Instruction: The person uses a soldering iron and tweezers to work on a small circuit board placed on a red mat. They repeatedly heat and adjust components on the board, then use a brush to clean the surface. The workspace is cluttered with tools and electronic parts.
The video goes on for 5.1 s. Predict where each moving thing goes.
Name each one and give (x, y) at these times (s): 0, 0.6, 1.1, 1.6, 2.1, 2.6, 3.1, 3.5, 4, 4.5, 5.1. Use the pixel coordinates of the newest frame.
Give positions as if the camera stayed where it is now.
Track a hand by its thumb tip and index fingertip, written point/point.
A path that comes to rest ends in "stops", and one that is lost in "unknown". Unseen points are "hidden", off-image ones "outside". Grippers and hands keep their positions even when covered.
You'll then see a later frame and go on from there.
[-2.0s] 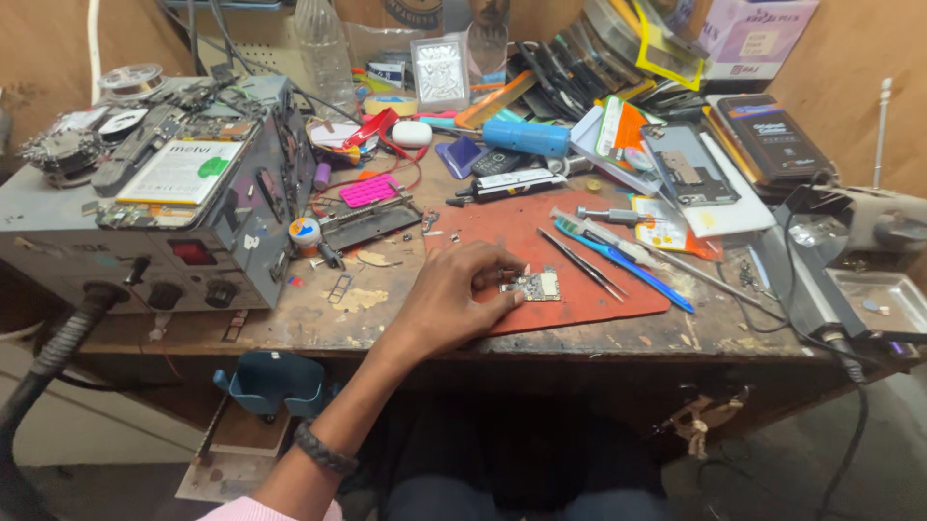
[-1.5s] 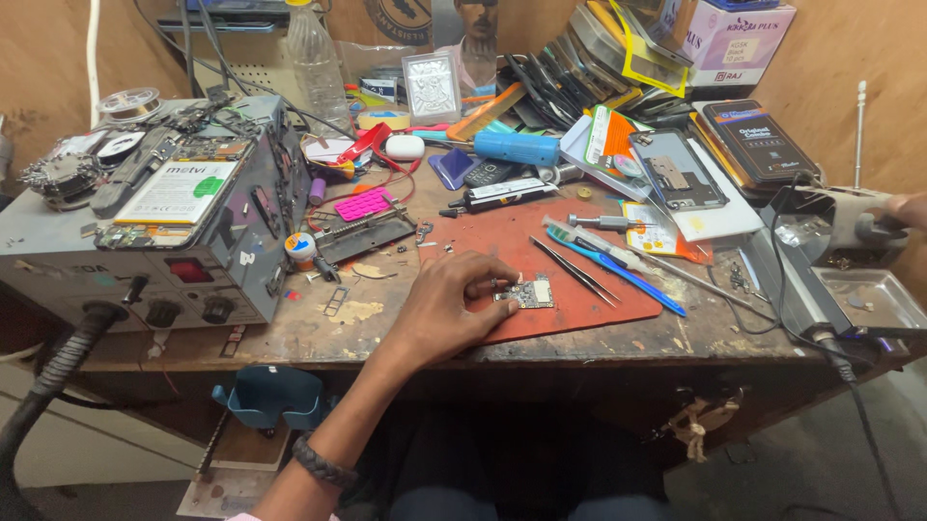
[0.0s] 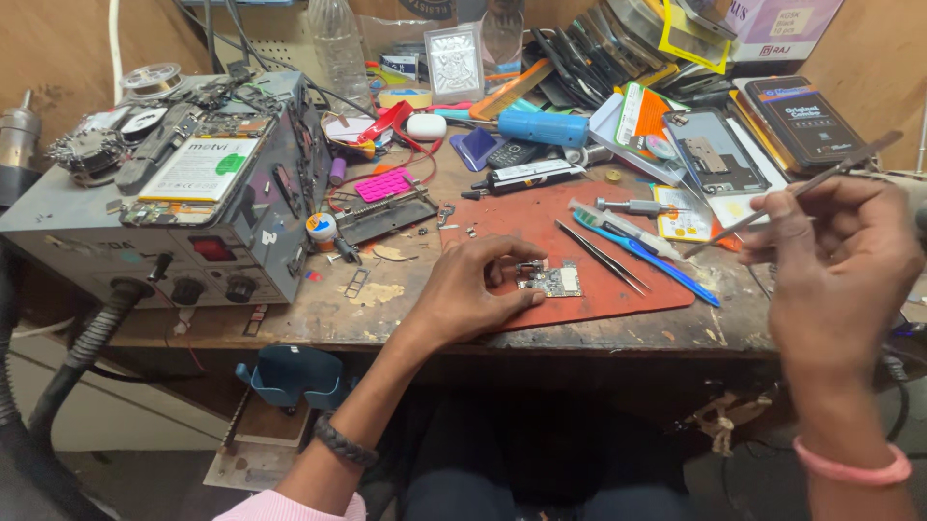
thin metal spudger: (794, 194) (713, 246) (657, 244) (651, 236) (651, 239) (645, 224) (652, 241) (650, 238) stops
right hand: (773, 203)/(796, 204) (653, 257)/(640, 265) (590, 258)/(587, 256) (578, 268)/(578, 265) (575, 270)/(577, 267) (571, 270)/(575, 269) (575, 267)/(576, 266) (575, 269)/(577, 266) (578, 269)/(579, 265) stops

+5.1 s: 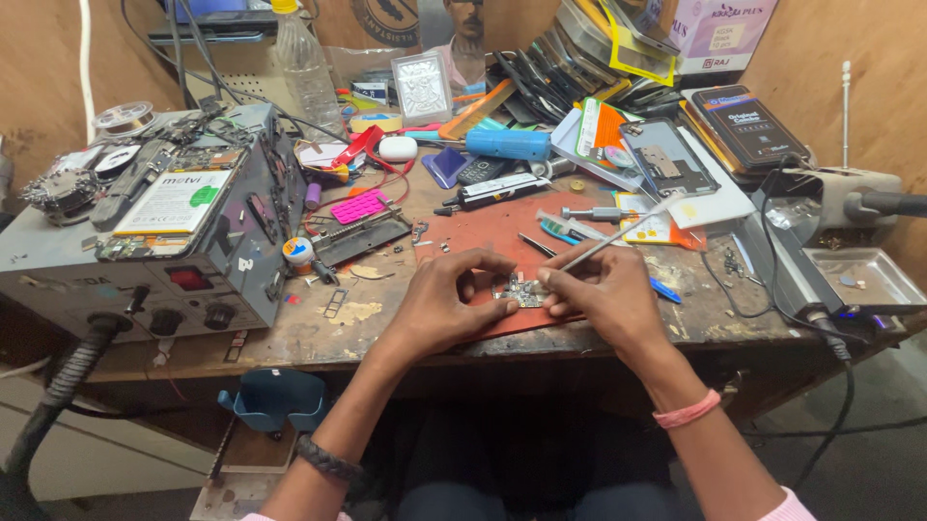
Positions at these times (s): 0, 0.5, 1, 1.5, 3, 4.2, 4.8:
small circuit board: (521, 292) (516, 295) (518, 292) (518, 290) (503, 276) (503, 275) (514, 283)
thin metal spudger: (611, 237) (620, 242) (621, 243) (615, 239) (552, 250) (625, 261) (621, 269)
left hand: (511, 305)/(507, 273) (503, 308)/(493, 258) (503, 309)/(500, 273) (505, 309)/(502, 268) (485, 277)/(493, 247) (508, 274)/(507, 265) (527, 277)/(529, 272)
right hand: (544, 273)/(547, 271) (549, 269)/(551, 266) (556, 259)/(551, 258) (553, 264)/(550, 260) (514, 278)/(530, 258) (575, 249)/(564, 239) (560, 264)/(557, 256)

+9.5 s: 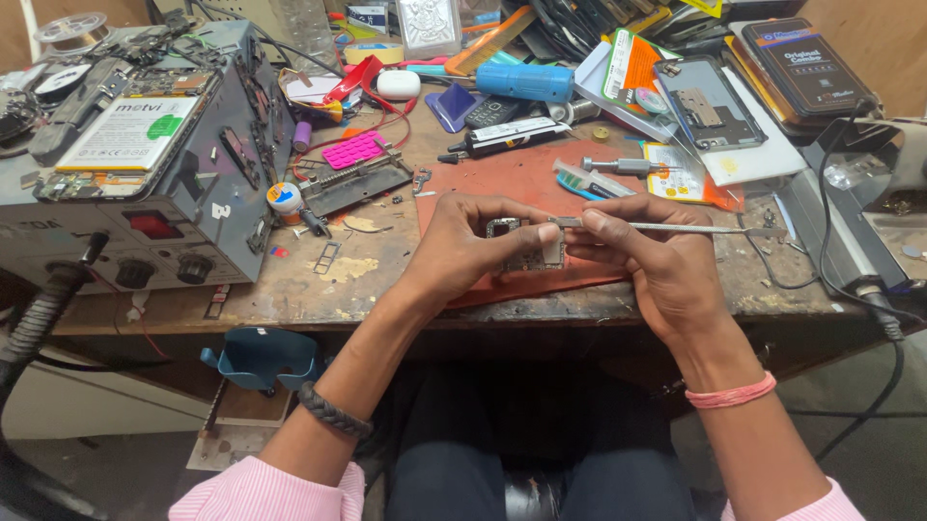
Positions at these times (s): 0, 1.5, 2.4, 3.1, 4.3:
small circuit board: (529, 245) (520, 245) (526, 241) (526, 225) (521, 225)
left hand: (547, 233)/(548, 228) (543, 225)/(544, 230) (543, 243)/(547, 226) (531, 240)/(535, 198) (522, 223)/(534, 189)
right hand: (597, 221)/(591, 211) (587, 222)/(573, 219) (577, 235)/(571, 223) (587, 227)/(585, 217) (585, 226)/(580, 220)

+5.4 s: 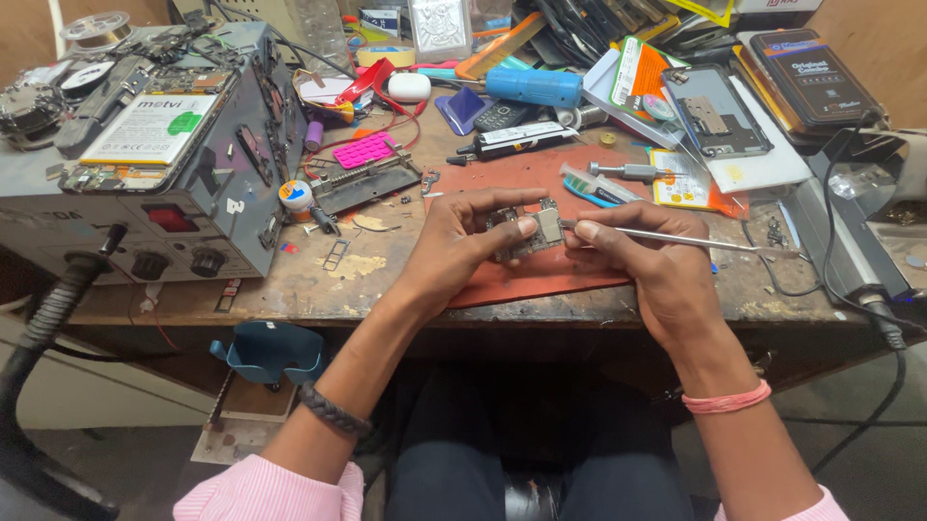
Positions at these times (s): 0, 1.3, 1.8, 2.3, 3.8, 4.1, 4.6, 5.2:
thin metal spudger: (681, 239) (672, 240) (672, 241) (667, 238) (671, 241) (670, 240) (666, 239) (661, 236)
right hand: (589, 233)/(584, 224) (577, 244)/(577, 234) (574, 244)/(574, 232) (575, 242)/(574, 238) (576, 242)/(574, 237) (575, 243)/(573, 238) (571, 242)/(569, 238) (562, 241)/(566, 235)

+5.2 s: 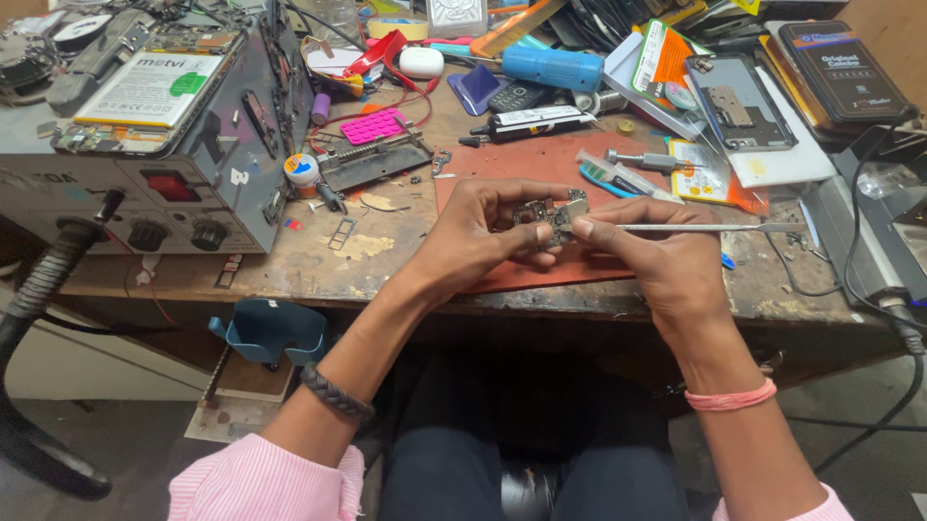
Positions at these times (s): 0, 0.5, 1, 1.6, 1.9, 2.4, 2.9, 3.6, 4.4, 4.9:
small circuit board: (553, 219) (551, 202) (548, 203) (555, 212) (548, 211) (554, 199) (558, 201) (549, 204) (548, 199) (555, 202)
thin metal spudger: (688, 227) (694, 228) (694, 240) (670, 249) (667, 247) (669, 241) (659, 237) (655, 239) (674, 235) (661, 240)
left hand: (551, 228)/(569, 193) (548, 214)/(560, 180) (515, 172)/(552, 175) (530, 220)/(560, 184) (545, 217)/(555, 179) (531, 201)/(547, 173) (533, 199)/(550, 174) (537, 214)/(545, 184) (530, 174)/(558, 192) (539, 227)/(555, 179)
right hand: (584, 228)/(587, 221) (619, 210)/(621, 195) (628, 214)/(618, 195) (592, 237)/(598, 228) (599, 233)/(597, 226) (605, 225)/(604, 220) (606, 223)/(607, 220) (601, 227)/(599, 224) (626, 216)/(619, 207) (602, 225)/(599, 222)

